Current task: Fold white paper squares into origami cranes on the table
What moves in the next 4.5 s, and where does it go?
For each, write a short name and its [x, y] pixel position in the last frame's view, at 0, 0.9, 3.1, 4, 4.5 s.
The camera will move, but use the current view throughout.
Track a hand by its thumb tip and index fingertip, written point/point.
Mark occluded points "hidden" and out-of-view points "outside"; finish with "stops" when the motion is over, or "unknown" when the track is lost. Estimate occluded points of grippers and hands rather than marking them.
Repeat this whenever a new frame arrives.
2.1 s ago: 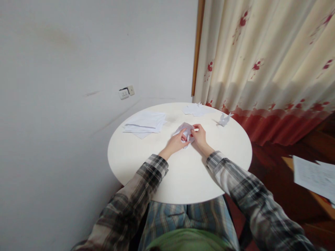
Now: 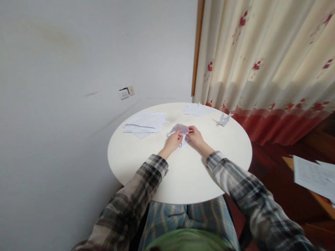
right hand: [188, 136]/[187, 129] [182, 141]/[182, 131] [186, 137]/[182, 137] [185, 137]/[182, 137] [186, 135]/[185, 137]

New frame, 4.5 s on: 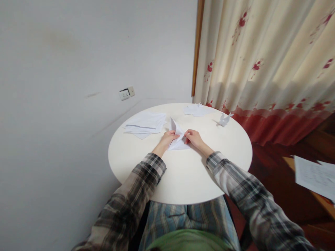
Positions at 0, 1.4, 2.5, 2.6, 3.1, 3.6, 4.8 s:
left hand: [181, 137]/[180, 135] [183, 138]/[183, 133] [185, 141]/[184, 131] [185, 141]/[183, 130] [186, 142]/[183, 128] [187, 139]/[185, 128] [183, 137]/[183, 133]
right hand: [186, 135]/[184, 137] [187, 135]/[187, 130] [188, 132]/[188, 129] [187, 133]/[188, 129] [186, 133]/[188, 127] [185, 132]/[189, 126] [181, 142]/[183, 131]

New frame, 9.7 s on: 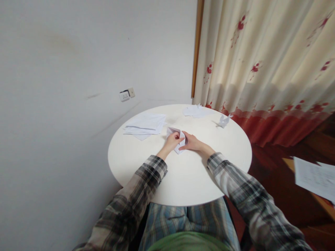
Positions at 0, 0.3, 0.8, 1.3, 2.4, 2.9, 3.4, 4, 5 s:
right hand: [179, 149]/[180, 132] [180, 150]/[180, 131] [180, 149]/[180, 132] [181, 143]/[179, 134] [182, 141]/[180, 137] [182, 141]/[180, 137] [184, 140]/[182, 139] [183, 140]/[184, 138] [182, 141]/[180, 134]

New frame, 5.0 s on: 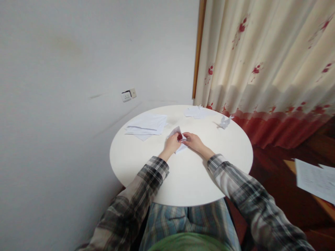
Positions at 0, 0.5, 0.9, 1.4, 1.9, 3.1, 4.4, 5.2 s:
left hand: [180, 141]/[182, 137] [186, 140]/[185, 137] [186, 137]/[182, 140] [185, 138]/[182, 141] [184, 137]/[181, 140] [180, 131]/[181, 134] [176, 129]/[177, 131] [179, 131]/[180, 131]
right hand: [183, 142]/[182, 135] [183, 142]/[183, 137] [182, 145]/[182, 135] [183, 141]/[181, 137] [184, 141]/[182, 137] [185, 142]/[182, 139] [184, 139]/[181, 140] [184, 140]/[184, 143]

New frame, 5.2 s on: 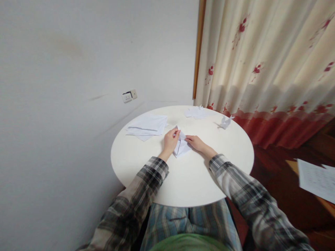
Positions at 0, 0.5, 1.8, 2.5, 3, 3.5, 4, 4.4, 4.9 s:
left hand: [179, 131]/[180, 131] [181, 133]/[182, 133] [181, 132]/[181, 132] [179, 131]/[177, 131] [183, 133]/[177, 125] [182, 134]/[176, 123] [183, 135]/[178, 125] [183, 138]/[180, 127] [177, 137]/[174, 129]
right hand: [185, 140]/[184, 144] [185, 140]/[185, 143] [185, 140]/[185, 144] [185, 140]/[184, 143] [185, 140]/[184, 143] [184, 138]/[185, 144] [185, 141]/[186, 143] [184, 143]/[187, 143] [191, 138]/[192, 139]

